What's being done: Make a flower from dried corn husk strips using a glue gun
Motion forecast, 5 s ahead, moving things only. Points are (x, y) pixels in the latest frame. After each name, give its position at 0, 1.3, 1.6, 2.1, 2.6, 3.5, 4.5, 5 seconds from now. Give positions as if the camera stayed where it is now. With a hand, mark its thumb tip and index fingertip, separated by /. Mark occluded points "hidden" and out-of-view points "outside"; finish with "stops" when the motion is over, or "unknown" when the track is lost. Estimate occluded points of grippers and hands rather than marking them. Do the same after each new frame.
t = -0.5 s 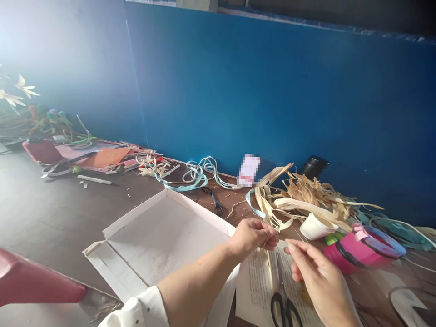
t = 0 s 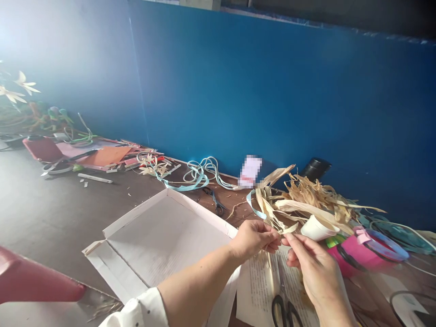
right hand: (287, 234)/(285, 235) (286, 233)/(285, 235) (287, 233)/(286, 236) (284, 233)/(284, 231) (284, 233)/(283, 231) (287, 233)/(289, 226) (283, 234)/(283, 233) (282, 235)/(283, 234)

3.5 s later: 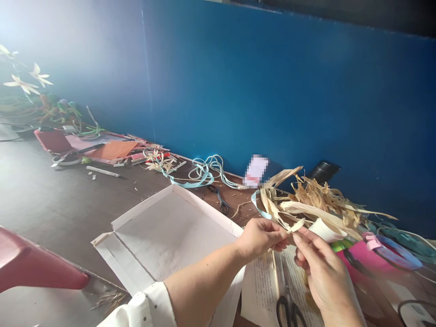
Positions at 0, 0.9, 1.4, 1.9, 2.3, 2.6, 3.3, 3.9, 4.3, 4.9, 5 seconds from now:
corn husk flower: (293, 228) (291, 229) (292, 230) (291, 231) (288, 226) (279, 218) stops
small corn husk strip: hidden hidden hidden hidden hidden hidden hidden hidden (271, 254) (283, 239) (281, 238)
left hand: (293, 232)/(287, 238) (295, 233)/(286, 238) (291, 236)/(285, 240) (289, 240)/(285, 242) (290, 230)/(285, 236) (280, 221)/(274, 223) (281, 218)/(272, 223) (281, 219)/(273, 224) (280, 220)/(272, 225) (283, 224)/(275, 228) (282, 224)/(275, 228)
right hand: (295, 235)/(296, 228) (290, 236)/(290, 235) (290, 236)/(290, 236) (289, 237)/(289, 237) (293, 239)/(290, 229) (312, 245)/(310, 241) (278, 265)/(275, 262) (283, 256)/(278, 252) (277, 257)/(277, 263) (292, 246)/(291, 243) (291, 243)/(291, 241)

